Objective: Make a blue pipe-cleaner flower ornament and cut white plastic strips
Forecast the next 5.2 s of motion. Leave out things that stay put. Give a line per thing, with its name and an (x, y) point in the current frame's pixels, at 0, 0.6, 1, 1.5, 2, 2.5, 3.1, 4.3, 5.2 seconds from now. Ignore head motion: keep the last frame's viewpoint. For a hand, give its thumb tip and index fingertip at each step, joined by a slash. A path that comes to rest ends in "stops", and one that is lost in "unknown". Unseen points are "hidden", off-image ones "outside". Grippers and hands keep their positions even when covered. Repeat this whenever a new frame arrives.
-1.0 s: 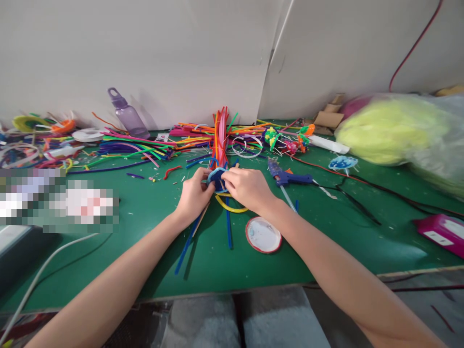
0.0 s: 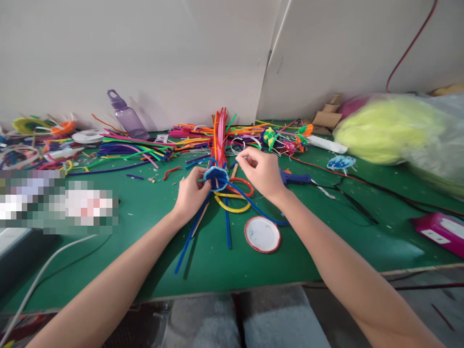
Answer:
right hand: (240, 158)/(238, 164) (232, 171)/(226, 165) (230, 171)/(229, 174) (227, 175)/(226, 177) (228, 175)/(228, 175) (232, 172)/(232, 172) (229, 175)/(228, 177) (231, 174)/(226, 174) (234, 169)/(225, 169)

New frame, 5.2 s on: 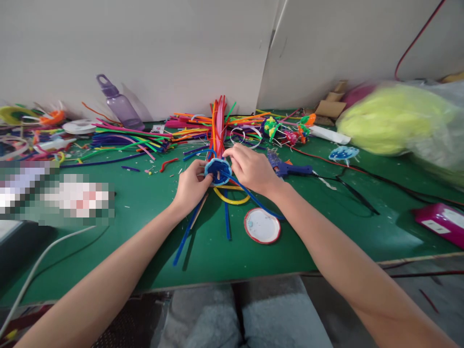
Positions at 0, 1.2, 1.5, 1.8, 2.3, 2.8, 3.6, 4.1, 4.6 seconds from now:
right hand: (233, 160)/(223, 159) (252, 135)/(247, 139) (255, 137)/(243, 134) (225, 166)/(219, 166) (260, 136)/(253, 141) (221, 172)/(230, 175) (227, 168)/(225, 171) (222, 169)/(223, 171) (213, 176)/(220, 177)

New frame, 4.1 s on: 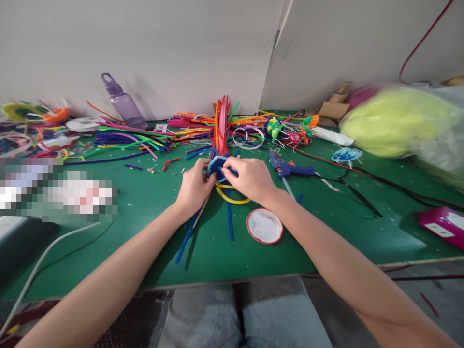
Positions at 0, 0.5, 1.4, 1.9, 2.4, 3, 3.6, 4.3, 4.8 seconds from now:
blue pipe-cleaner flower ornament: (219, 168) (218, 168) (211, 163) (210, 162) (209, 161) (212, 164) stops
left hand: (213, 176)/(214, 164) (212, 177)/(215, 164) (207, 167)/(206, 158) (211, 167)/(204, 159) (210, 166)/(205, 159) (210, 169)/(209, 160) stops
right hand: (225, 169)/(226, 170) (216, 175)/(223, 176) (219, 175)/(215, 176) (223, 172)/(221, 174) (223, 172)/(221, 174) (221, 172)/(221, 168) (231, 157)/(231, 162) (227, 161)/(238, 175) (227, 166)/(230, 173)

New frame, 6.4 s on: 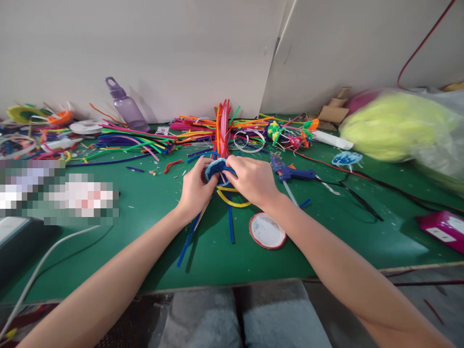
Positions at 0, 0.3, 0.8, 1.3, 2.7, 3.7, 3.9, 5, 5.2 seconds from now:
left hand: (216, 176)/(217, 166) (217, 177)/(219, 167) (219, 180)/(220, 168) (221, 179)/(221, 167) (212, 167)/(204, 163) (217, 173)/(210, 166) (216, 176)/(212, 169) (220, 177)/(214, 171) (220, 176)/(213, 171)
right hand: (227, 171)/(228, 168) (228, 170)/(228, 168) (228, 168)/(227, 168) (222, 171)/(226, 173) (228, 175)/(227, 178) (224, 166)/(224, 171) (222, 167)/(218, 169) (225, 170)/(228, 173) (225, 170)/(225, 173)

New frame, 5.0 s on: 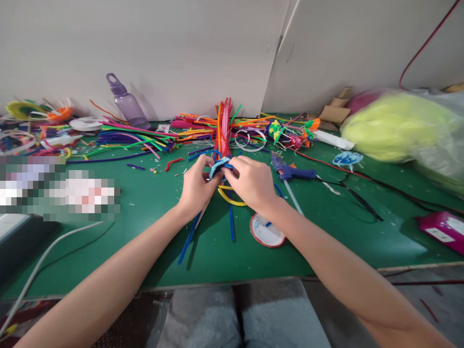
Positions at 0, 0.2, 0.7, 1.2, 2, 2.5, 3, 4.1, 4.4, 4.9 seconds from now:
blue pipe-cleaner flower ornament: (220, 169) (219, 169) (220, 168) (216, 162) (215, 160) (210, 156) (214, 160) stops
left hand: (221, 175)/(215, 170) (221, 174)/(214, 169) (220, 178)/(216, 168) (215, 172)/(208, 164) (218, 165)/(206, 164) (213, 162)/(200, 162) (218, 166)/(207, 165) (220, 168)/(214, 158) (221, 168)/(215, 158) (217, 165)/(211, 154)
right hand: (226, 168)/(229, 172) (226, 168)/(226, 172) (224, 168)/(223, 173) (219, 169)/(224, 176) (225, 179)/(218, 175) (220, 175)/(218, 161) (224, 176)/(213, 162) (224, 168)/(221, 165) (224, 168)/(219, 167) (221, 170)/(217, 161)

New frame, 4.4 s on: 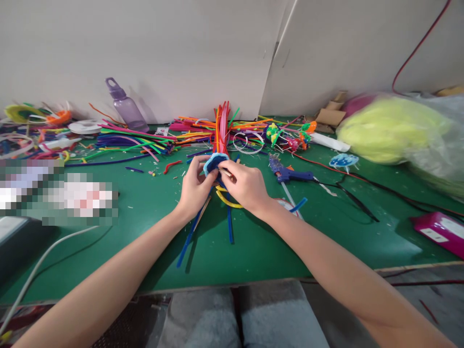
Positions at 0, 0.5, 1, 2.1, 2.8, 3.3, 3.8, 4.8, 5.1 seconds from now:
left hand: (220, 171)/(214, 161) (216, 168)/(210, 157) (215, 163)/(205, 157) (217, 172)/(212, 160) (223, 175)/(214, 161) (224, 184)/(221, 164) (226, 184)/(221, 163) (224, 180)/(221, 163) (220, 168)/(221, 155)
right hand: (222, 171)/(218, 169) (220, 173)/(215, 164) (208, 189)/(209, 190) (218, 169)/(218, 173) (219, 169)/(218, 171) (223, 171)/(224, 174) (223, 172)/(223, 172) (226, 172)/(223, 170) (222, 176)/(218, 172)

